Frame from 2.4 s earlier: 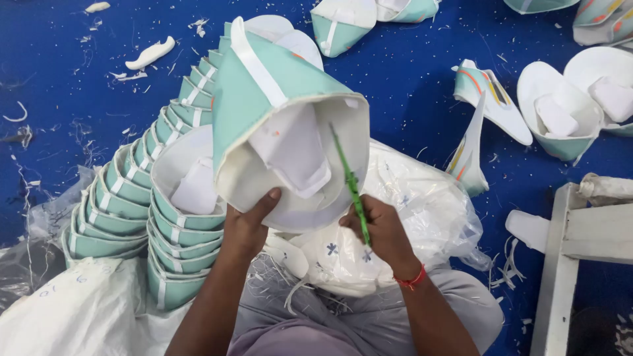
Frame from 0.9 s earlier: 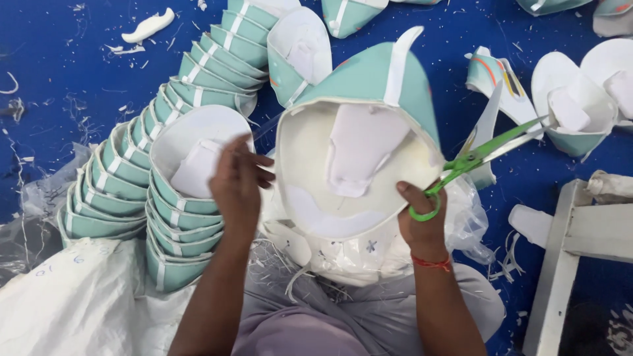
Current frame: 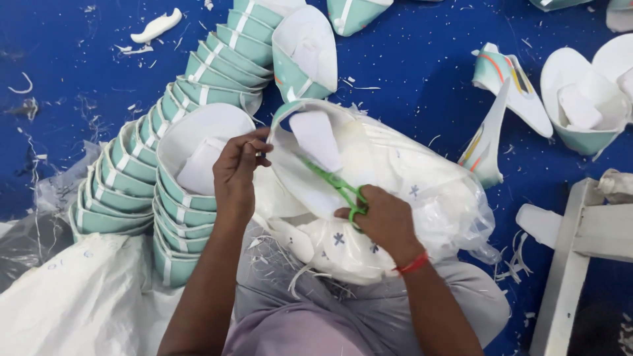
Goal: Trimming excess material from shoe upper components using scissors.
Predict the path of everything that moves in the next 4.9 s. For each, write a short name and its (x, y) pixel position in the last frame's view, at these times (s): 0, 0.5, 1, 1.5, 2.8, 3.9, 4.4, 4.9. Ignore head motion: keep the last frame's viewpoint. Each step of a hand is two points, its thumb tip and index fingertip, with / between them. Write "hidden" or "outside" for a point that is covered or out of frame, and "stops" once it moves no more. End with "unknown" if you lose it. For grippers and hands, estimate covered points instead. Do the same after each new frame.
green scissors: (338, 185) (322, 177) (326, 184) (328, 186) (375, 170) (335, 185) (340, 181) (339, 180)
mint and white shoe upper: (312, 153) (325, 150) (328, 152) (337, 151) (295, 224) (261, 209) (264, 206) (288, 205)
left hand: (250, 144)/(261, 145) (268, 156)/(277, 155) (267, 153)/(277, 153) (315, 133)/(293, 86) (261, 142)/(291, 124) (235, 182)/(251, 172) (276, 150)/(286, 144) (274, 158)/(281, 154)
right hand: (334, 215)/(365, 210) (321, 216)/(354, 192) (334, 217)/(361, 197) (334, 213)/(358, 204) (339, 214)/(354, 213) (341, 215)/(355, 212) (341, 214)/(362, 215) (348, 213)/(360, 213)

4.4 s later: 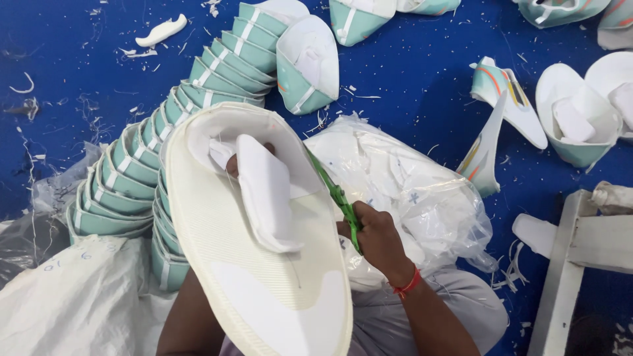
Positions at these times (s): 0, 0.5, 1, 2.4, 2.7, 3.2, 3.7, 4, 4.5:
green scissors: (336, 194) (335, 193) (336, 185) (334, 188) (339, 184) (338, 188) (346, 183) (356, 182) (420, 165)
mint and white shoe upper: (259, 218) (283, 216) (279, 223) (256, 224) (280, 220) (239, 224) (233, 200) (230, 168) (337, 173)
left hand: (272, 162)/(282, 156) (270, 169)/(277, 165) (275, 180)/(280, 172) (295, 200)/(301, 177) (300, 207)/(308, 189) (306, 202)/(311, 187) (282, 255)/(287, 241) (302, 218)/(305, 207) (300, 191)/(303, 186)
right hand: (336, 226)/(357, 228) (344, 226)/(355, 226) (332, 226)/(356, 217) (327, 228)/(351, 226) (334, 221)/(361, 222) (334, 220)/(355, 221) (340, 215)/(354, 218) (337, 219)/(356, 211) (375, 201)/(368, 190)

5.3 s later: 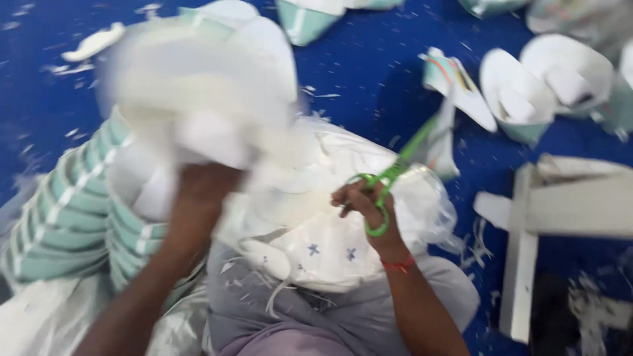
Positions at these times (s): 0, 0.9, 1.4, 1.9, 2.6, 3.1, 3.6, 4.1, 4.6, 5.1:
green scissors: (396, 170) (560, 184) (578, 192) (457, 162) (345, 175) (346, 173) (380, 165) (404, 167) (497, 207) (377, 188)
mint and white shoe upper: (198, 104) (151, 163) stops
mint and white shoe upper: (440, 143) (440, 143) (473, 131) (303, 60) (292, 90) (289, 115) (304, 143) (318, 172) (183, 97) (240, 108)
left hand: (225, 196)/(240, 174) (409, 132)/(435, 112) (443, 123)/(440, 121) (289, 94)/(282, 93) (281, 123)/(275, 114) (275, 134)/(270, 128) (264, 190)/(267, 180) (284, 193)/(279, 176) (232, 161)/(219, 164) (227, 157)/(214, 131)
right hand: (358, 191)/(355, 192) (534, 179)/(499, 177) (534, 175)/(505, 172) (430, 172)/(417, 178) (370, 180)/(331, 215) (361, 182)/(342, 210) (367, 191)/(348, 190) (357, 197)/(353, 180) (432, 184)/(435, 177) (347, 211)/(368, 202)

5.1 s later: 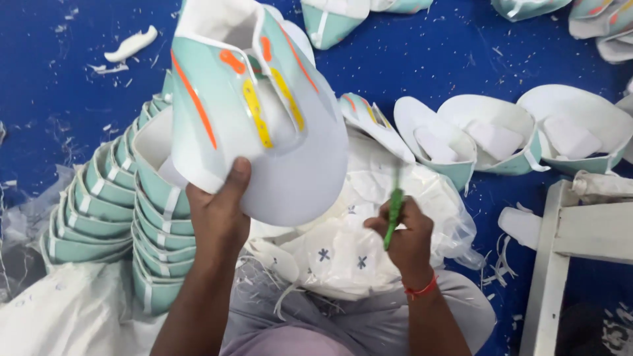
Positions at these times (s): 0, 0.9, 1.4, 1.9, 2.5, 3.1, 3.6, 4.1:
green scissors: (396, 201) (347, 196) (340, 202) (335, 203) (355, 199) (483, 198) (464, 193) (431, 198)
mint and white shoe upper: (259, 114) (271, 122) (267, 124) (273, 130) (284, 123) (375, 184) (402, 204) (317, 135)
left hand: (243, 162)/(233, 135) (270, 180)/(267, 172) (261, 176)/(260, 165) (273, 182)/(274, 177) (271, 184)/(266, 168) (309, 206)/(286, 165) (382, 293)/(345, 187) (282, 190)/(283, 172)
right hand: (362, 221)/(385, 214) (336, 222)/(373, 225) (328, 231)/(364, 224) (323, 237)/(360, 231) (341, 225)/(356, 226) (423, 222)/(420, 187) (407, 248)/(407, 177) (388, 208)/(393, 209)

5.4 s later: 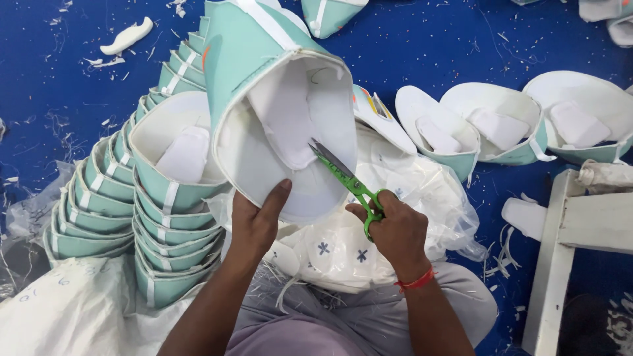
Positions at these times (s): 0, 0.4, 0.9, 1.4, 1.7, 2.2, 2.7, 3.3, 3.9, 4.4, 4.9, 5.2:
green scissors: (354, 186) (347, 185) (338, 191) (333, 195) (333, 193) (319, 205) (344, 213) (443, 159) (446, 164) (433, 169) (364, 176) (357, 191)
mint and white shoe upper: (282, 114) (273, 116) (274, 117) (277, 121) (280, 120) (269, 114) (241, 102) (240, 106) (342, 174) (337, 178) (300, 248) (261, 198)
left hand: (287, 185)/(285, 171) (279, 184)/(277, 168) (265, 184)/(258, 162) (262, 184)/(259, 164) (266, 185)/(263, 168) (241, 165)/(246, 157) (225, 159)/(221, 146) (216, 149)/(213, 129) (347, 221)/(339, 178) (261, 176)/(241, 151) (269, 173)/(315, 165) (260, 153)/(280, 143)
right hand: (347, 208)/(379, 213) (344, 209)/(374, 213) (334, 222)/(371, 215) (326, 225)/(361, 217) (330, 222)/(363, 219) (316, 245)/(345, 225) (330, 229)/(339, 223) (407, 182)/(406, 186) (396, 192)/(391, 163) (393, 195)/(382, 177) (346, 230)/(335, 220) (337, 224)/(356, 213)

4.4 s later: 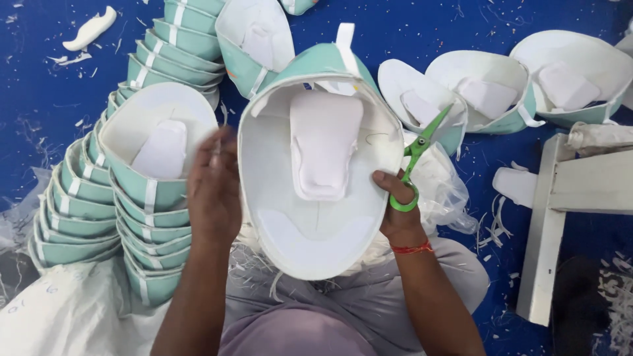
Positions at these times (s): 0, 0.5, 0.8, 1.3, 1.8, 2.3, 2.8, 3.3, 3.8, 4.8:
green scissors: (418, 147) (348, 157) (341, 173) (317, 175) (319, 176) (324, 174) (363, 161) (330, 194) (327, 204) (329, 216)
mint and white shoe upper: (320, 160) (281, 234) (236, 185) (257, 196) (250, 209) (258, 211) (322, 247) (227, 228) (259, 242) (183, 221)
left hand: (236, 162)/(213, 135) (238, 157)/(289, 146) (231, 136)/(254, 125) (232, 139)/(233, 134) (227, 135)/(230, 128) (244, 150)/(258, 142) (320, 223)/(323, 205) (295, 204)/(302, 179) (292, 211)/(301, 188) (311, 225)/(321, 207)
right hand: (379, 176)/(367, 157) (331, 213)/(320, 204) (321, 208)/(341, 196) (318, 200)/(342, 192) (330, 204)/(345, 205) (331, 203)/(346, 205) (339, 201)/(338, 193) (317, 236)/(324, 242) (308, 244)/(346, 229) (308, 257)/(333, 247)

